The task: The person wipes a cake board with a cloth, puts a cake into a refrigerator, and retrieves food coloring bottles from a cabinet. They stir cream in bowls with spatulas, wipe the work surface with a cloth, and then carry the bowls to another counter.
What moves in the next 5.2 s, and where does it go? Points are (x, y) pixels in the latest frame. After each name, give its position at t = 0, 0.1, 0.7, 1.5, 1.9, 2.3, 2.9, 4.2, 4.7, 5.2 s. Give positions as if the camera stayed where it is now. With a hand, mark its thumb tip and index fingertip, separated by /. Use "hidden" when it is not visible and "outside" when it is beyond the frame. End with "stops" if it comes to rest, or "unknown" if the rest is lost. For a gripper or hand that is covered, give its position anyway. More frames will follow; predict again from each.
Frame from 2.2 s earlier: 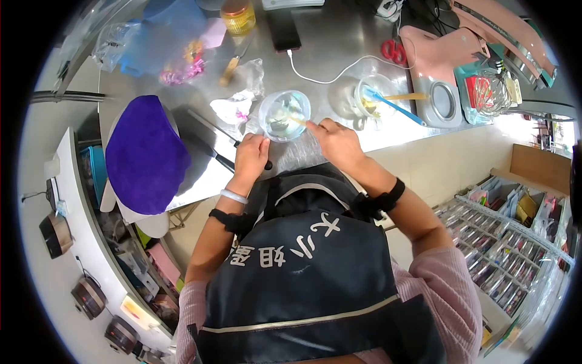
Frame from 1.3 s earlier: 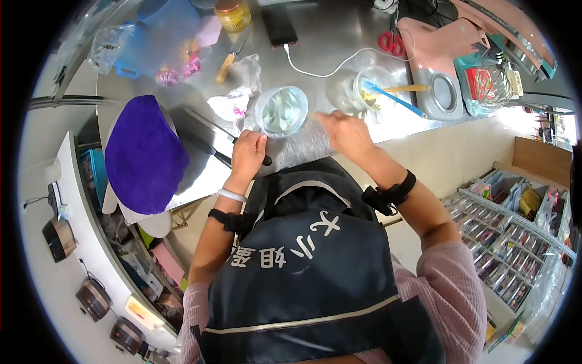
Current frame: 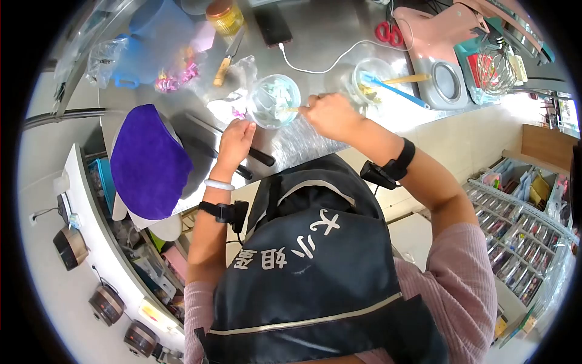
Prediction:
clear plastic cup with pale blue cream: (275, 101) (277, 100) (273, 107) (277, 105) (259, 132) (226, 265) (271, 298) (243, 290) (239, 208) (255, 129)
spatula with pale wooden-colored handle: (287, 110) (288, 92) (296, 104) (298, 112) (286, 153) (243, 269) (242, 295) (238, 298) (255, 232) (272, 151)
crumpled tissue and plastic wrap: (232, 96) (232, 96) (232, 96) (232, 96) (232, 96) (232, 96) (232, 96) (232, 96) (230, 99) (309, 137)
left hand: (254, 122)/(250, 128) (256, 119)/(251, 124) (256, 130)/(250, 135) (265, 133)/(261, 137) (252, 169)/(252, 174) (242, 286)/(246, 285) (279, 304)/(284, 302) (254, 301)/(260, 299) (238, 236)/(248, 241) (250, 161)/(258, 171)
right hand: (315, 111)/(308, 105) (313, 100)/(305, 93) (324, 115)/(309, 104) (326, 121)/(315, 109) (309, 158)/(297, 152) (249, 268)/(244, 267) (247, 291)/(243, 290) (242, 300)/(243, 294) (225, 121)/(221, 87) (322, 138)/(314, 128)

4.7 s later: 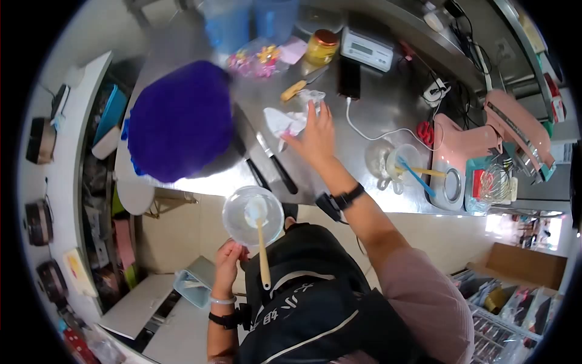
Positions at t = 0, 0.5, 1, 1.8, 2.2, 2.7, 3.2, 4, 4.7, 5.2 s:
clear plastic cup with pale blue cream: (253, 216) (307, 154) (332, 135) stops
spatula with pale wooden-colored handle: (262, 246) (318, 179) (338, 157) stops
crumpled tissue and plastic wrap: (291, 116) (332, 187) (315, 219) (188, 301) (186, 291) hidden hidden hidden hidden hidden
blue cleaning cloth: (138, 136) (138, 136) (138, 136) (138, 136) (138, 136) (134, 165) (146, 140) (168, 103) (169, 81) (197, 60)
cake turntable covered with purple cloth: (181, 121) (181, 121) (181, 121) (181, 121) (181, 121) (181, 121) (179, 123) (69, 183) (74, 127) (91, 116)
left hand: (238, 243)/(243, 253) (290, 178)/(291, 191) (310, 199)/(307, 199) (187, 305)/(186, 305) (197, 300)/(199, 302) (158, 283)/(160, 281) (132, 132)/(143, 126) (60, 232)/(58, 226) (53, 180)/(51, 175) (57, 154)/(65, 150)
right hand: (287, 131)/(307, 101) (348, 192)/(347, 180) (329, 218)/(328, 214) (195, 284)/(192, 279) (145, 241)/(142, 234) (131, 172)/(128, 162) (210, 181)/(211, 162) (152, 108)/(155, 100) (151, 85)/(152, 81) (176, 58)/(189, 43)

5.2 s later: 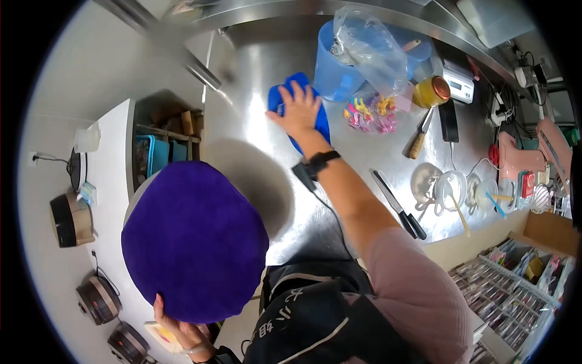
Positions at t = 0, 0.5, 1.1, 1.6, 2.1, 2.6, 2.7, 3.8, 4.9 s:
clear plastic cup with pale blue cream: (450, 189) (450, 189) (450, 189) (450, 189) (450, 189) (448, 188) (445, 188) (448, 197) (466, 217)
spatula with pale wooden-colored handle: (458, 213) (458, 213) (458, 213) (458, 213) (458, 213) (452, 209) (445, 211) (434, 218) (455, 225)
blue cleaning cloth: (298, 111) (331, 204) (377, 229) (380, 217) (409, 231) (466, 199) (462, 196) (461, 229) (467, 240)
cake turntable covered with purple cloth: (194, 241) (244, 156) (263, 148) (262, 143) stops
pair of black-handled palette knives: (400, 207) (400, 207) (400, 207) (343, 185) (340, 196) (331, 197) stops
clear plastic cup with yellow cream: (485, 196) (485, 196) (485, 196) (485, 196) (485, 196) (485, 196) (485, 196) (485, 196) (479, 213)
blue silicone spatula: (495, 204) (495, 204) (495, 204) (495, 204) (495, 204) (495, 204) (495, 204) (495, 204) (490, 222)
yellow-handled spatula: (500, 197) (500, 197) (500, 197) (500, 197) (500, 197) (500, 197) (500, 197) (500, 197) (495, 216)
left hand: (159, 301)/(159, 282) (195, 190)/(199, 175) (221, 208)/(246, 203) (372, 225)/(369, 204) (394, 217)/(392, 198) (436, 207)/(434, 212) (430, 204)/(428, 211) (416, 176)/(411, 171) (453, 216)/(450, 224)
right hand: (268, 112)/(281, 88) (308, 220)/(298, 205) (376, 245)/(373, 237) (383, 217)/(391, 201) (414, 237)/(418, 226) (461, 204)/(472, 194) (454, 203)/(464, 191) (478, 216)/(471, 216) (481, 232)/(476, 232)

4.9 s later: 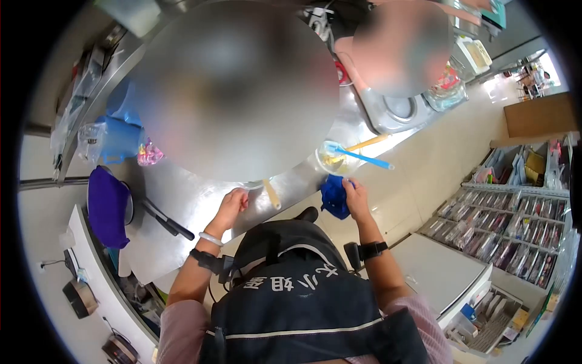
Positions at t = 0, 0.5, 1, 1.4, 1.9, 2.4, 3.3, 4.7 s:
clear plastic cup with pale blue cream: (255, 182) (408, 172) (499, 172) (513, 154) (525, 154) (525, 182) (491, 289) (440, 343)
spatula with pale wooden-colored handle: (271, 193) (389, 196) (488, 174) (506, 155) (518, 161) (518, 176) (489, 271) (434, 333)
blue cleaning cloth: (335, 197) (421, 240) (476, 234) (503, 208) (531, 181) (530, 193) (446, 323) (411, 357)
clear plastic cup with yellow cream: (334, 156) (439, 209) (489, 223) (508, 200) (534, 172) (530, 192) (444, 343) (422, 358)
blue silicone spatula: (360, 157) (449, 223) (489, 237) (510, 211) (537, 182) (532, 202) (445, 350) hidden
yellow-handled spatula: (362, 145) (464, 217) (499, 233) (520, 209) (544, 179) (540, 203) (450, 354) outside
left hand: (243, 188)/(246, 199) (389, 171)/(381, 179) (494, 165)/(490, 167) (511, 148)/(509, 149) (522, 148)/(520, 148) (524, 172)/(522, 170) (496, 276)/(497, 271) (448, 332)/(448, 328)
right hand: (345, 179)/(342, 181) (432, 231)/(428, 231) (482, 234)/(478, 234) (506, 208)/(503, 208) (533, 182)/(531, 182) (531, 196)/(528, 196) (444, 337)/(440, 334) (415, 358)/outside

